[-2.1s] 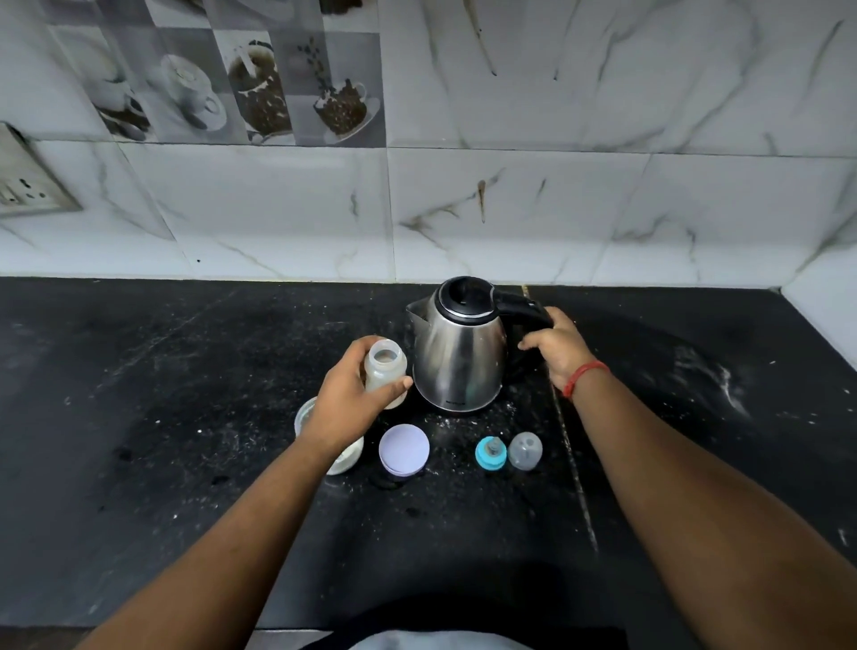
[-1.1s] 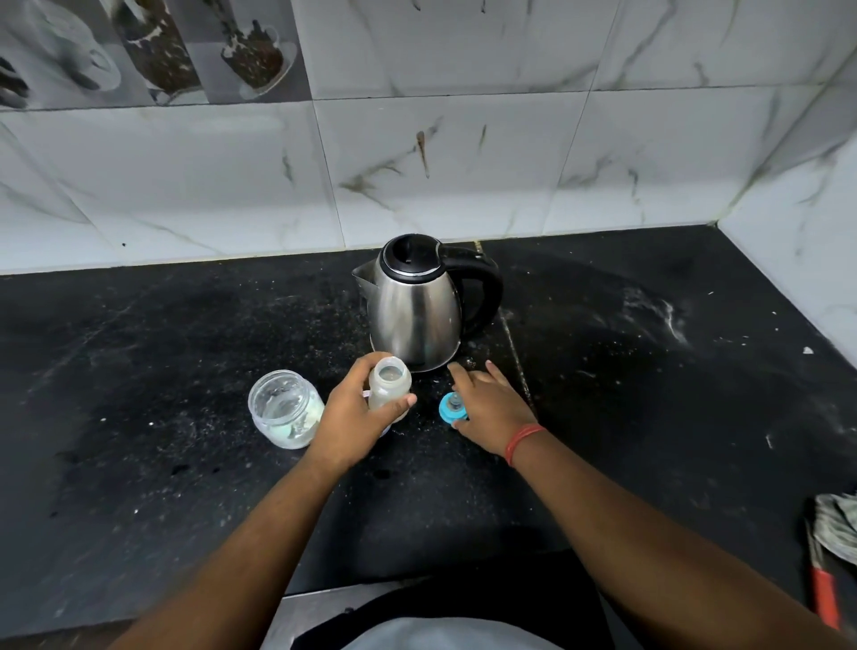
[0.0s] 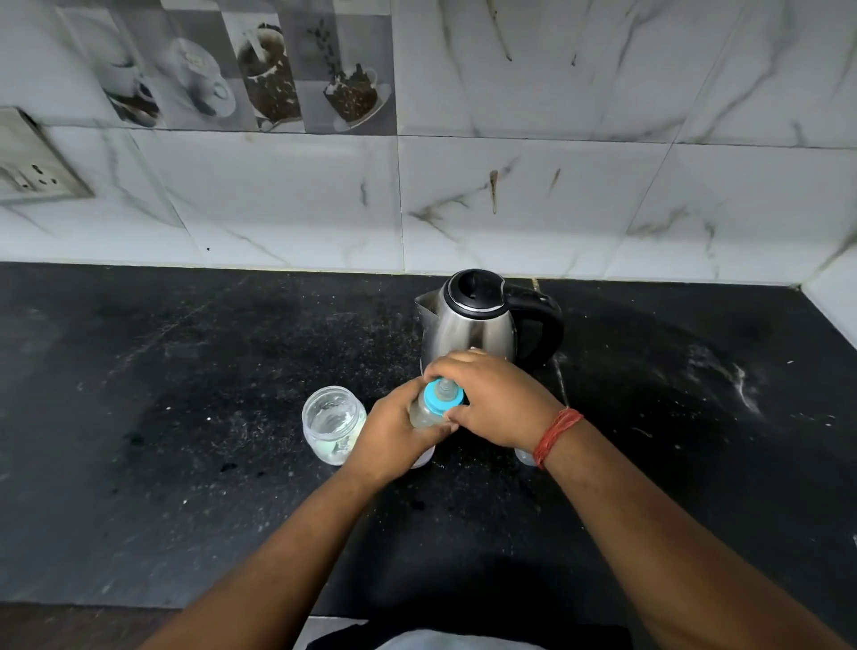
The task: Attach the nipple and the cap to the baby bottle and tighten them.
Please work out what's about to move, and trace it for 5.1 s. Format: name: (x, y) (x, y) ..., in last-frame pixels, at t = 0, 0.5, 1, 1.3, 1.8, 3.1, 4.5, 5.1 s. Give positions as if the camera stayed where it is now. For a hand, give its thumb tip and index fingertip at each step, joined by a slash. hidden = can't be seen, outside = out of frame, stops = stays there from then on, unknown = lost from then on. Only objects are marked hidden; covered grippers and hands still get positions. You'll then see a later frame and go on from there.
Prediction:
clear baby bottle: (427, 413) (419, 396) (420, 387) (424, 387) (425, 393) (422, 386) (418, 391) (430, 383)
nipple with blue ring: (443, 394) (432, 371) (428, 358) (434, 358) (436, 367) (434, 352) (431, 363) (441, 350)
left hand: (457, 424)/(447, 388) (449, 405)/(438, 362) (446, 393)/(439, 350) (445, 392)/(443, 349) (454, 401)/(446, 363) (451, 392)/(439, 349) (443, 396)/(440, 352) (455, 395)/(443, 350)
right hand: (447, 415)/(426, 381) (432, 397)/(427, 343) (423, 379)/(444, 316) (420, 383)/(444, 324) (445, 386)/(440, 335) (429, 377)/(439, 307) (419, 387)/(440, 316) (451, 368)/(454, 309)

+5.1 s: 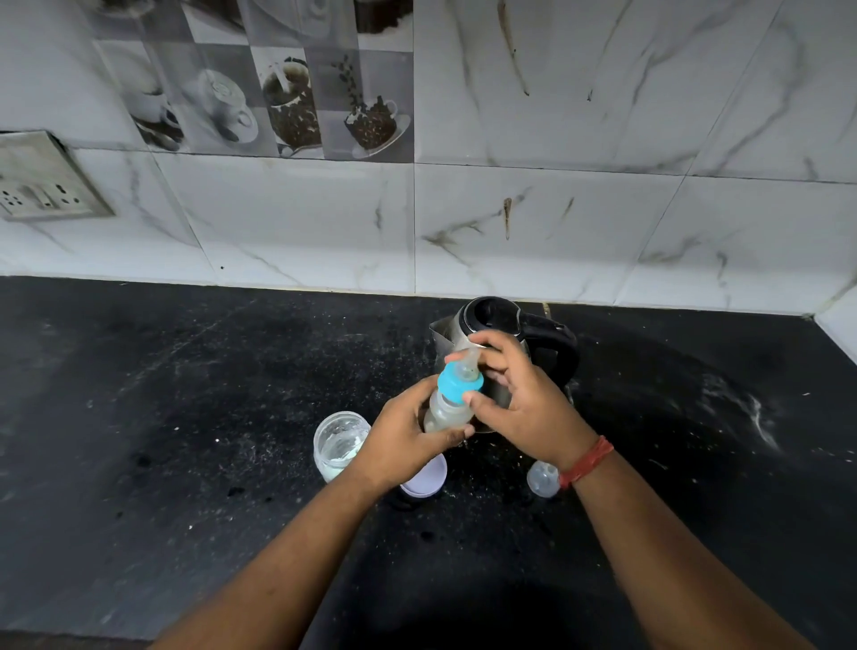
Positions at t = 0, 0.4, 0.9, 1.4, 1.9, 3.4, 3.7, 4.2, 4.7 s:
clear baby bottle: (446, 413) (435, 420) (439, 420) (441, 423) (444, 417) (468, 398) (462, 380) (455, 414) (453, 450)
nipple with blue ring: (461, 382) (452, 393) (451, 392) (455, 395) (457, 387) (480, 353) (480, 337) (465, 390) (463, 430)
left hand: (471, 426)/(459, 379) (467, 425)/(461, 380) (467, 422)/(459, 376) (472, 425)/(464, 381) (471, 421)/(467, 375) (490, 409)/(499, 386) (486, 363)/(491, 341) (485, 419)/(471, 401) (480, 462)/(463, 429)
right hand: (468, 399)/(472, 339) (445, 418)/(458, 344) (459, 416)/(461, 342) (456, 414)/(466, 340) (451, 411)/(464, 339) (450, 385)/(444, 374) (446, 347)/(451, 332) (464, 394)/(481, 378) (525, 480)/(537, 444)

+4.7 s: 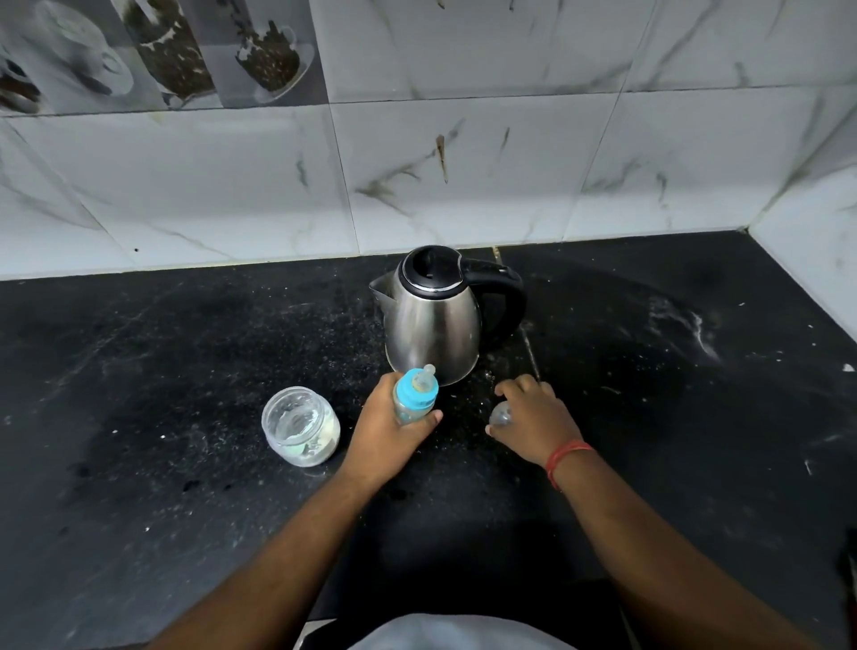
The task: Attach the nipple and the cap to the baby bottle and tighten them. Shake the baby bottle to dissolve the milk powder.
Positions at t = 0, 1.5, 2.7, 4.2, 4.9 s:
clear baby bottle: (410, 409) (406, 392) (430, 372) (471, 311) (465, 312)
nipple with blue ring: (418, 387) (411, 371) (441, 323) (509, 257) (487, 252)
clear bottle cap: (502, 415) (415, 359) (445, 299) (539, 241) (507, 228)
left hand: (438, 416)/(418, 386) (422, 403)/(410, 375) (416, 364)/(433, 338) (392, 310)/(350, 240) (401, 293)/(361, 222)
right hand: (486, 425)/(496, 388) (412, 380)/(399, 334) (415, 357)/(445, 260) (476, 274)/(519, 211) (468, 255)/(509, 195)

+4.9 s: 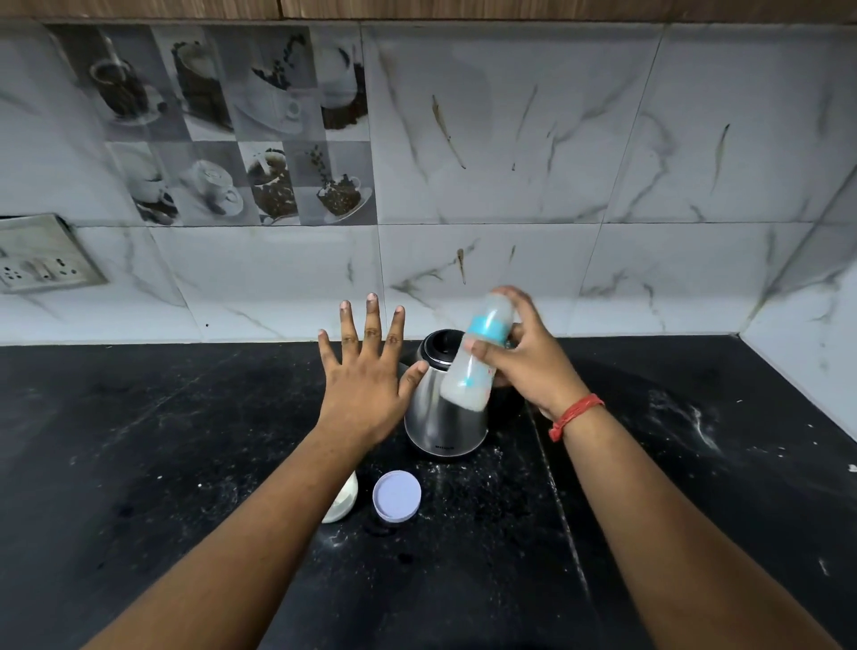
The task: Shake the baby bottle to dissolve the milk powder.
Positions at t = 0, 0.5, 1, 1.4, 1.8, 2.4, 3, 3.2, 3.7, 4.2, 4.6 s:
clear baby bottle: (471, 377) (467, 377) (478, 343) (473, 356) (464, 375) (472, 356) (477, 332) (475, 349) (468, 344) (462, 358) (466, 364)
nipple with blue ring: (489, 331) (482, 330) (509, 307) (494, 315) (476, 330) (484, 313) (510, 296) (499, 309) (493, 307) (479, 317) (480, 321)
clear bottle cap: (497, 308) (490, 309) (525, 291) (504, 296) (480, 309) (492, 293) (525, 281) (510, 292) (506, 290) (487, 298) (486, 301)
left hand: (421, 357)/(395, 305) (416, 351)/(390, 301) (417, 346)/(392, 299) (417, 341)/(393, 295) (413, 342)/(390, 295) (411, 340)/(388, 294) (414, 341)/(389, 295) (418, 338)/(394, 290) stops
right hand: (474, 332)/(505, 290) (465, 332)/(493, 290) (479, 318)/(509, 284) (475, 318)/(502, 283) (464, 328)/(486, 292) (469, 322)/(485, 283) (481, 306)/(510, 274) (474, 315)/(499, 283) (469, 317)/(499, 279) (462, 319)/(489, 283) (463, 321)/(488, 286)

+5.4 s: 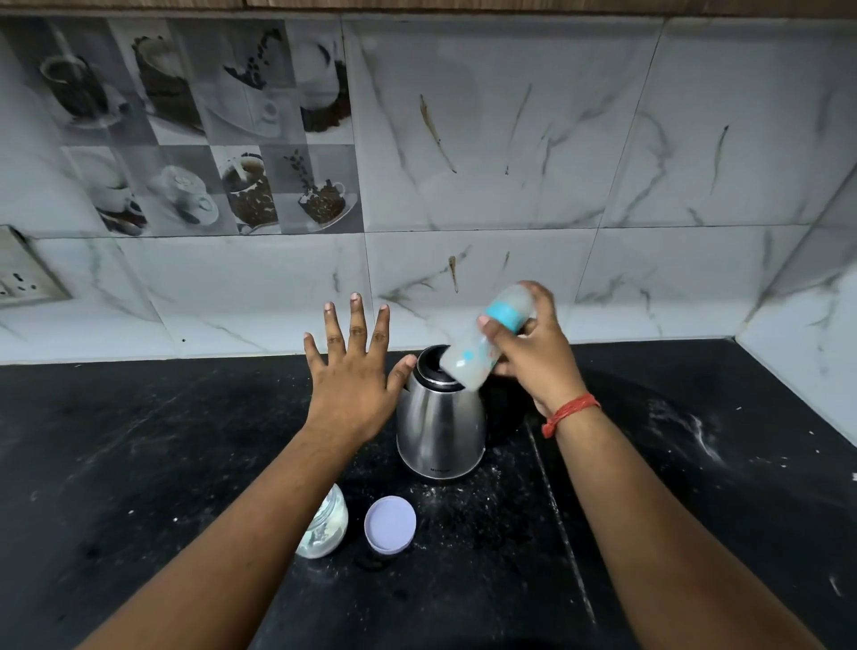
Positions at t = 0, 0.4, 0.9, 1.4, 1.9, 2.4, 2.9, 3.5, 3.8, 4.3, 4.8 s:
clear baby bottle: (473, 355) (468, 347) (466, 400) (464, 358) (460, 399) (468, 343) (467, 388) (468, 412) (463, 355) (465, 394) (465, 372)
nipple with blue ring: (503, 316) (500, 310) (469, 352) (494, 322) (464, 351) (500, 305) (471, 337) (462, 359) (487, 311) (470, 344) (481, 323)
clear bottle cap: (517, 299) (514, 293) (469, 330) (509, 304) (466, 328) (514, 286) (472, 315) (458, 335) (500, 290) (472, 321) (488, 300)
left hand: (410, 354)/(381, 304) (410, 357)/(381, 305) (411, 358)/(382, 309) (400, 348)/(370, 298) (399, 346)/(371, 296) (398, 340)/(370, 293) (402, 344)/(374, 294) (406, 346)/(377, 294) (402, 342)/(373, 293) (402, 350)/(374, 299) (405, 350)/(377, 299)
right hand: (475, 326)/(504, 291) (470, 322)/(499, 286) (454, 354)/(470, 311) (463, 334)/(490, 296) (450, 351)/(468, 306) (470, 320)/(495, 282) (456, 340)/(473, 296) (450, 363)/(454, 315) (464, 333)/(482, 287) (456, 350)/(469, 300) (461, 334)/(482, 289)

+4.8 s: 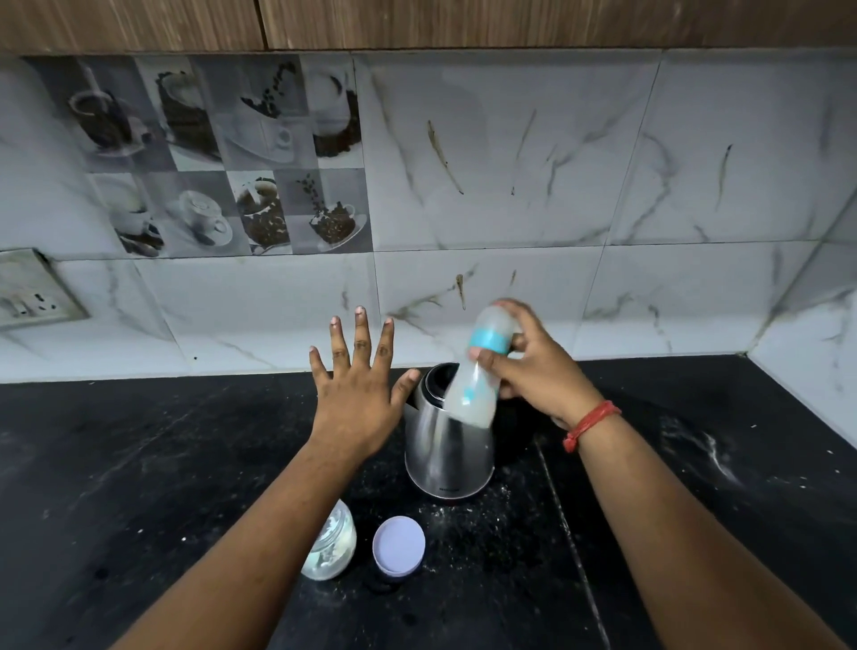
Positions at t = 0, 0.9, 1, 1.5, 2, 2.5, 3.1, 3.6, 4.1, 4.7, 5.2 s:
clear baby bottle: (474, 391) (480, 365) (475, 402) (480, 402) (482, 371) (480, 372) (472, 382) (481, 360) (476, 373) (479, 374) (479, 384)
nipple with blue ring: (490, 342) (510, 325) (484, 353) (487, 352) (507, 329) (507, 326) (496, 338) (514, 322) (501, 329) (507, 331) (500, 339)
clear bottle cap: (497, 319) (524, 306) (489, 330) (489, 328) (519, 310) (520, 306) (507, 318) (530, 304) (513, 310) (520, 312) (511, 319)
right hand: (470, 353)/(490, 308) (483, 338)/(508, 297) (470, 356)/(487, 310) (472, 359)/(484, 310) (484, 340)/(508, 299) (485, 336)/(509, 294) (478, 347)/(500, 305) (489, 331)/(519, 293) (483, 334)/(505, 297) (492, 335)/(519, 299) (488, 345)/(503, 311)

